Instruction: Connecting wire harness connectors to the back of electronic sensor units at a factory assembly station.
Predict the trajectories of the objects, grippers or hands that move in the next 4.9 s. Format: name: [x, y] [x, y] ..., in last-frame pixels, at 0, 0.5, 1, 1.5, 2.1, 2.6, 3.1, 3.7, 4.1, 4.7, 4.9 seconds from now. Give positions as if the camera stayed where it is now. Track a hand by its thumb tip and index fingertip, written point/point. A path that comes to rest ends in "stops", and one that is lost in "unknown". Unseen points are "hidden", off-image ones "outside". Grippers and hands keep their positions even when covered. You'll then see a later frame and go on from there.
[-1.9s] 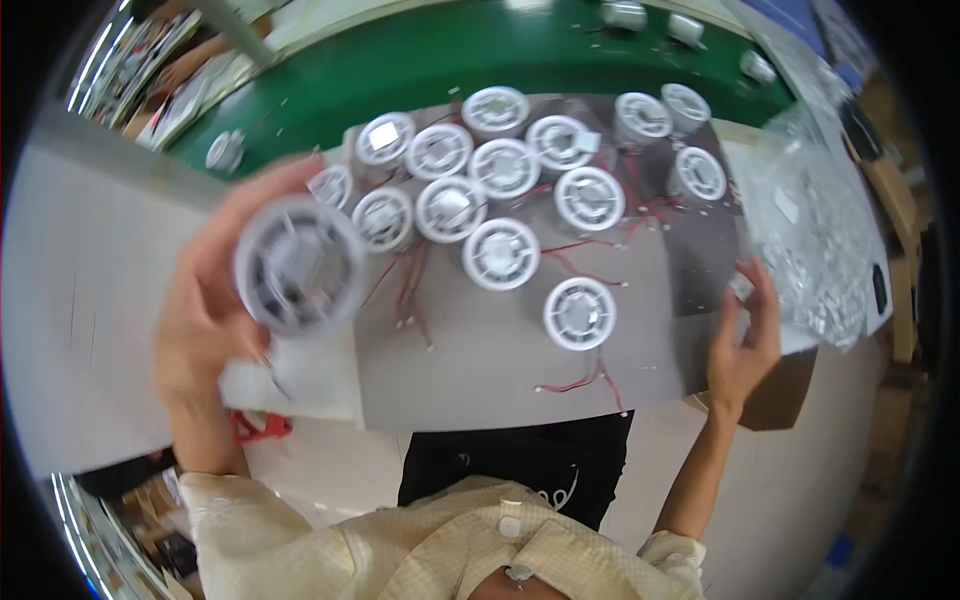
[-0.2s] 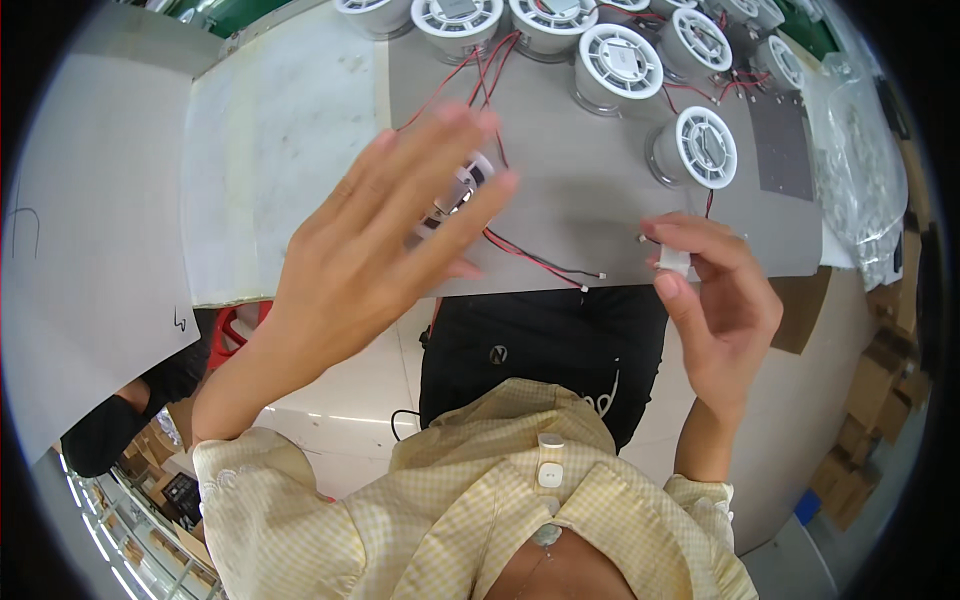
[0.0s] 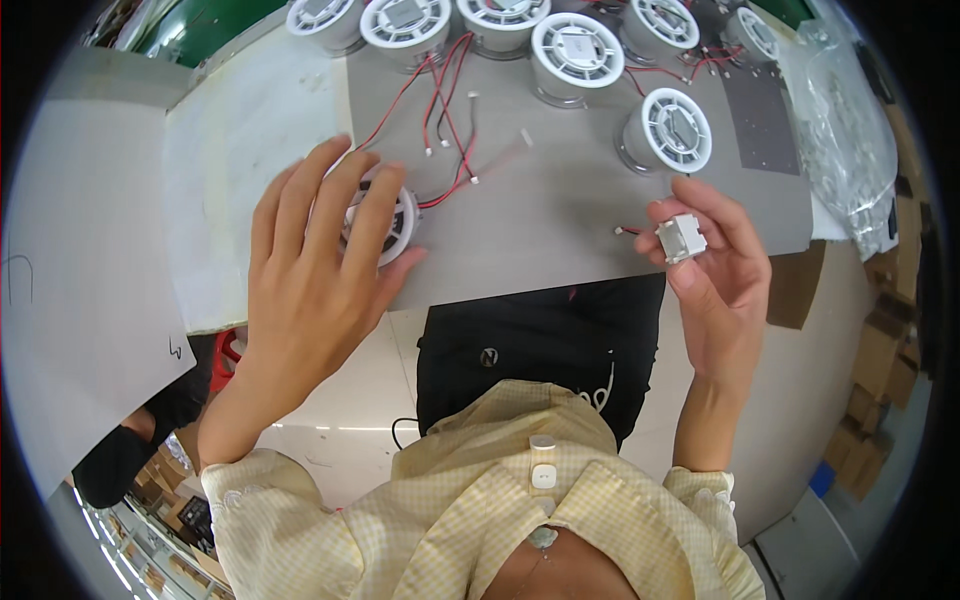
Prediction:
white round sensor unit with wires: [375, 217] [378, 208] [381, 199] [381, 199] [381, 199] [381, 199] [381, 199] [381, 199] [408, 217] [449, 246] [450, 245]
small white square connector housing: [679, 237] [708, 227] [678, 198] [650, 192] [644, 196] [626, 204] [626, 206] [593, 209] [557, 224] [513, 248] [518, 243]
left hand: [377, 252]/[402, 165] [464, 209]/[522, 158] [552, 194]/[567, 198] [567, 222]/[552, 239] [564, 213]/[542, 234] [576, 217]/[555, 236] [573, 215]/[555, 233] [542, 230]/[536, 221] [491, 244]/[504, 221] [463, 269]/[494, 189] [450, 288]/[481, 191]
right hand: [664, 267]/[671, 195] [718, 254]/[699, 164] [692, 221]/[666, 148] [648, 218]/[652, 142] [637, 223]/[650, 163] [620, 230]/[632, 165] [610, 233]/[631, 167] [615, 228]/[607, 175] [578, 239]/[557, 192] [532, 264]/[524, 225] [532, 264]/[522, 217]

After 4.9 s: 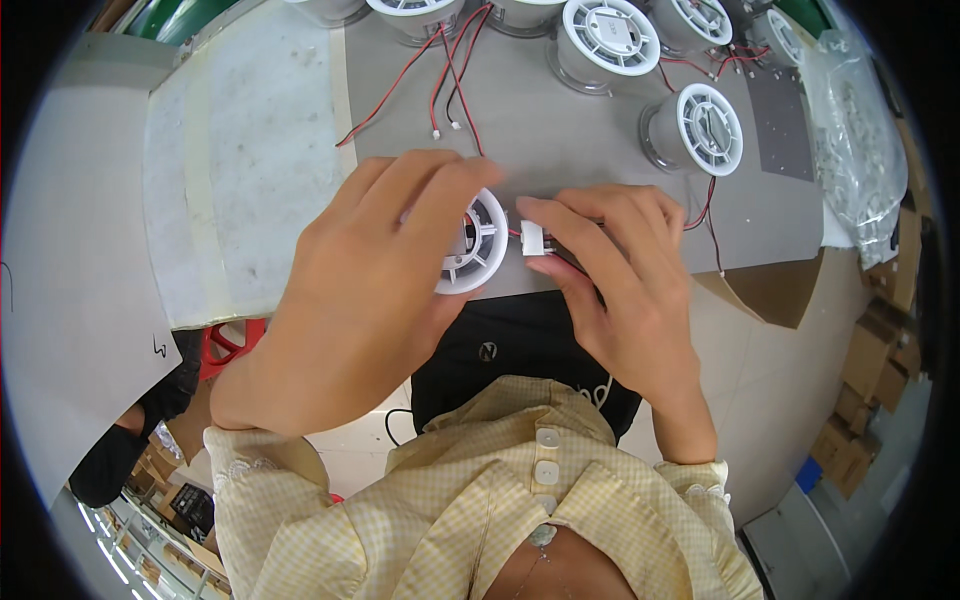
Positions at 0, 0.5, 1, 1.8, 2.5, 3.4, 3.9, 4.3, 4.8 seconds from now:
white round sensor unit with wires: [462, 240] [476, 247] [483, 241] [496, 236] hidden outside stops
small white square connector housing: [534, 238] [548, 252] [564, 246] [566, 236] hidden outside stops
white round sensor unit with wires: hidden hidden hidden hidden hidden hidden hidden [433, 213] [397, 144]
small white square connector housing: hidden hidden hidden hidden hidden hidden hidden [877, 127] [788, 209]
left hand: [457, 285]/[499, 180] [478, 286]/[516, 185] [499, 282]/[529, 177] [504, 271]/[540, 173] unknown
right hand: [546, 260]/[540, 210] [543, 273]/[547, 220] [555, 269]/[572, 210] [553, 259]/[567, 209] [847, 176]/[891, 135] [837, 108]/[846, 103] [831, 113]/[838, 104] [859, 106]/[863, 81] [750, 229]/[788, 161]

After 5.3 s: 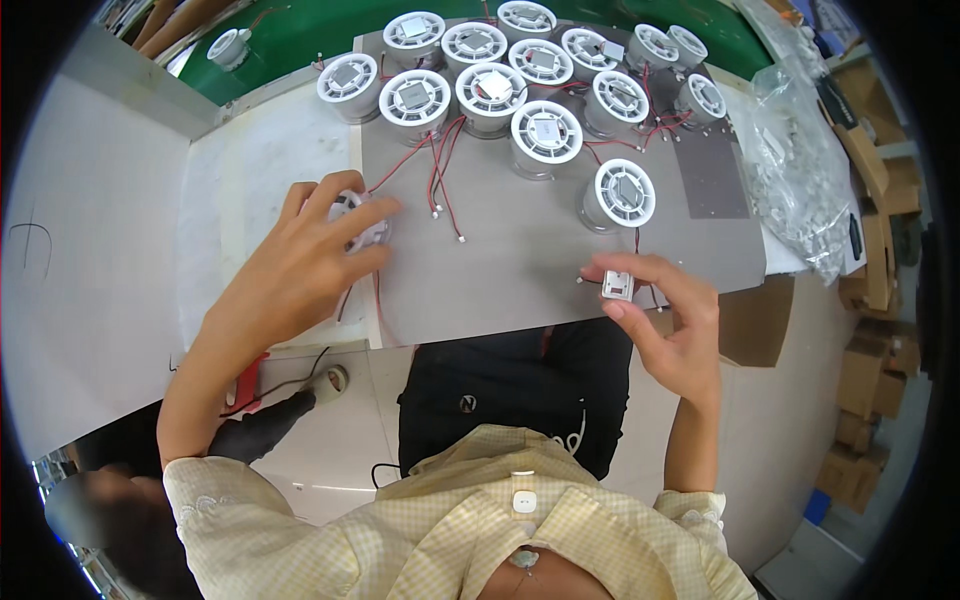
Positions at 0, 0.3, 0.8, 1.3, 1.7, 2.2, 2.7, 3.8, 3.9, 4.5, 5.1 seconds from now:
white round sensor unit with wires: [357, 222] [383, 231] [405, 244] stops
small white square connector housing: [617, 285] [596, 289] [589, 269] [582, 252] [697, 240] [700, 229] [698, 223] [607, 212] [604, 212] [603, 233] [595, 238]
left hand: [341, 265]/[364, 258] [397, 289]/[415, 271] [419, 299]/[462, 247] [483, 281]/[505, 260] [524, 254]/[533, 241] [539, 246]/[558, 238] [529, 253]/[532, 244] [548, 229]/[545, 227] [548, 230]/[546, 227] [558, 252]/[554, 249] [540, 250]/[526, 244]
right hand: [608, 303]/[601, 260] [580, 309]/[561, 276] [476, 307]/[455, 335] [542, 274]/[548, 268] [695, 240]/[683, 192] [705, 239]/[707, 195] [703, 230]/[714, 204] [595, 235]/[614, 180] [595, 233]/[615, 179] [597, 261]/[603, 207] [589, 268]/[597, 211]

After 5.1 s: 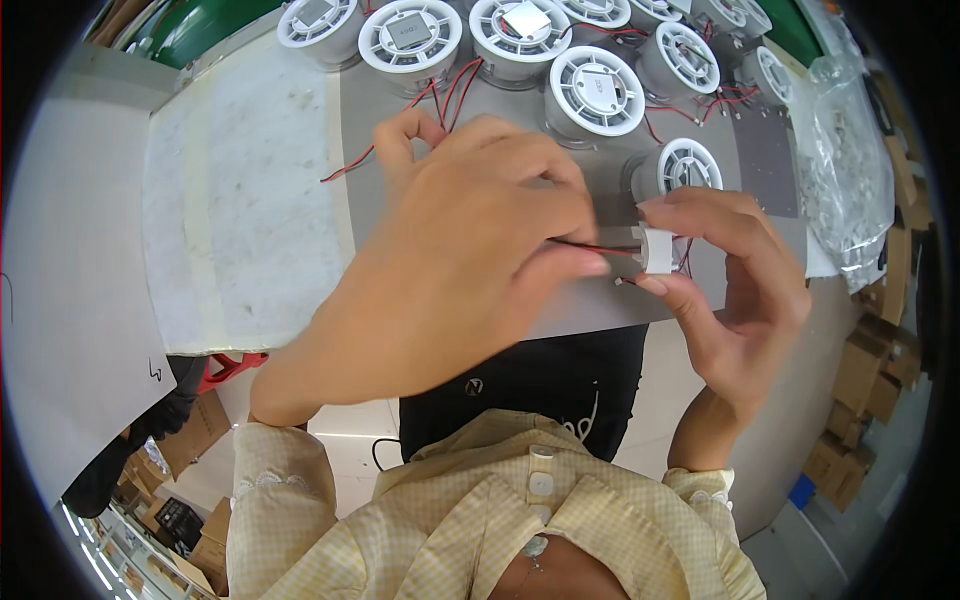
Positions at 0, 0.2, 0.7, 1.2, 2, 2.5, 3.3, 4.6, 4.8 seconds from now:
white round sensor unit with wires: [396, 258] [396, 258] [396, 258] [477, 306] [470, 295] [154, 18] [145, 41] stops
small white square connector housing: [655, 249] [627, 271] [570, 273] [541, 294] [547, 287] outside [190, 7] hidden hidden
white round sensor unit with wires: hidden hidden hidden hidden hidden outside outside [382, 209] [360, 214]
left hand: [580, 252]/[562, 245] [575, 280]/[565, 264] [515, 312]/[533, 266] [481, 331]/[500, 236] [497, 338]/[500, 223] [195, 11]/[160, 4] outside [357, 200]/[346, 197] [319, 213]/[307, 206]
right hand: [639, 282]/[662, 213] [635, 293]/[645, 240] [588, 293]/[579, 253] [543, 309]/[550, 272] [545, 312]/[541, 250] [848, 153]/[844, 138] [821, 134]/[834, 135] [746, 145]/[759, 118] [762, 147]/[774, 125]

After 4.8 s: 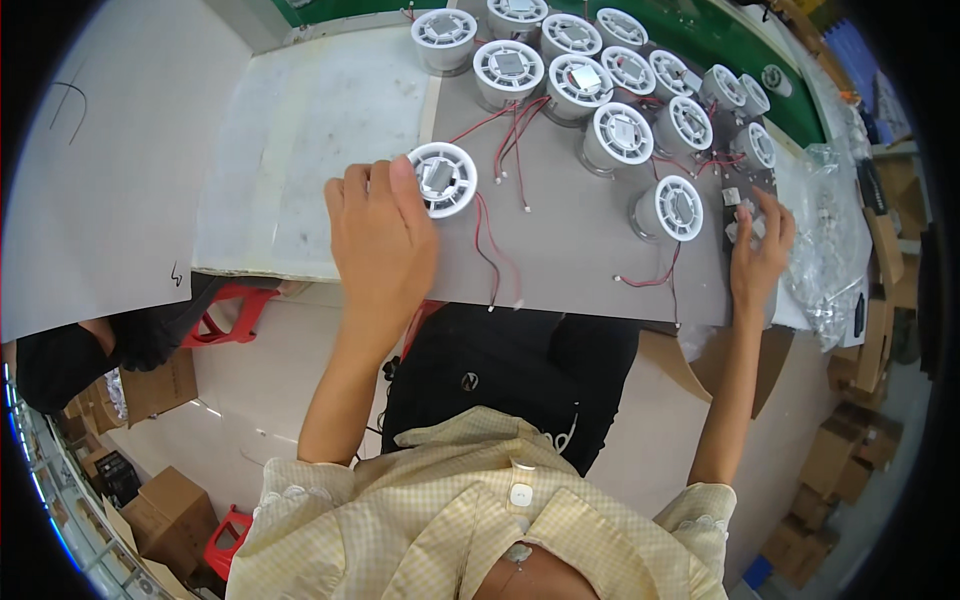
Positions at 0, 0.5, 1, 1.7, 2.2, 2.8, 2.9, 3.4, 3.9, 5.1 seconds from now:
white round sensor unit with wires: [439, 180] [442, 188] [493, 163] [493, 163] [493, 163] [493, 163] [493, 163] [493, 163] [493, 163] hidden
small white square connector housing: hidden hidden hidden [711, 259] [678, 226] [672, 206] [669, 210] [661, 221] [644, 234] [600, 262]
left hand: [410, 168]/[392, 166] [437, 207]/[442, 160] [437, 235]/[443, 171] [515, 179]/[545, 172] [615, 172]/[612, 187] [621, 217]/[589, 241] [623, 217]/[594, 240] [617, 233]/[605, 247] [622, 253]/[624, 213] [557, 256]/[583, 226]
right hand: [748, 206]/[760, 189] [761, 214]/[763, 209] [787, 227]/[794, 202] [730, 281]/[716, 218] [677, 242]/[689, 201] [661, 225]/[681, 175] [656, 235]/[675, 182] [658, 245]/[669, 197] [650, 258]/[655, 216] [616, 286]/[619, 246]

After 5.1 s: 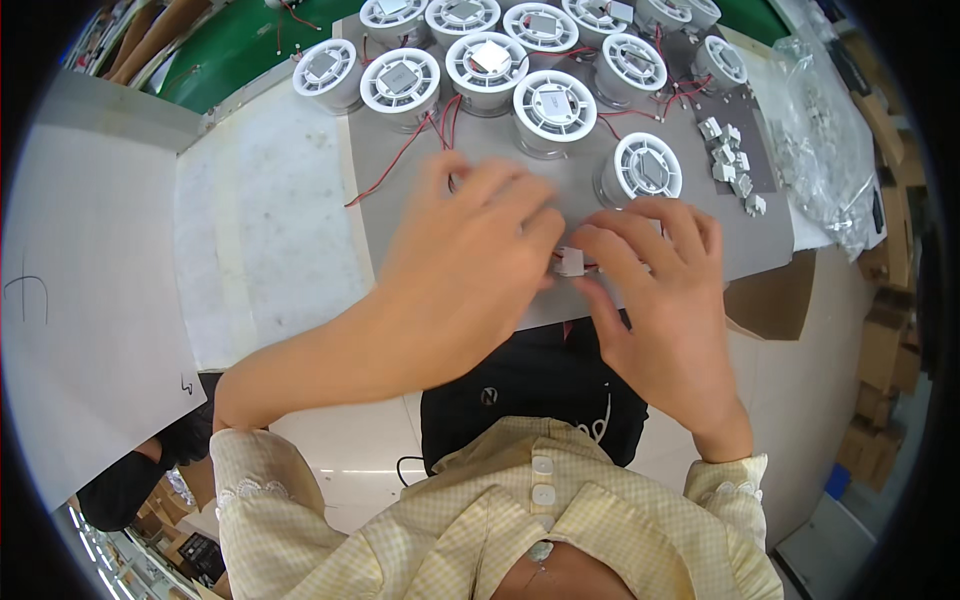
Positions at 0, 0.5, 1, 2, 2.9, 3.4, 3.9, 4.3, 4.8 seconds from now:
white round sensor unit with wires: hidden [498, 277] [500, 270] [483, 266] [200, 59] [169, 70] [169, 70] [169, 70] hidden
small white square connector housing: [571, 261] [551, 276] [560, 268] [539, 263] hidden hidden hidden hidden hidden
white round sensor unit with wires: hidden hidden hidden hidden [248, 23] [224, 17] [485, 257] [520, 258] [514, 280]
left hand: [523, 268]/[539, 228] [483, 307]/[534, 233] [488, 297]/[529, 225] [478, 296]/[509, 218] [210, 39]/[193, 38] [245, 18]/[205, 22] [410, 296]/[419, 253] [513, 311]/[508, 255] [500, 323]/[473, 251]
right hand: [599, 279]/[586, 240] [586, 287]/[570, 252] [582, 281]/[573, 252] [555, 284]/[536, 239] [728, 224]/[715, 138] [749, 242]/[747, 178] [603, 298]/[592, 247] [550, 255]/[525, 230] [516, 314]/[501, 284]

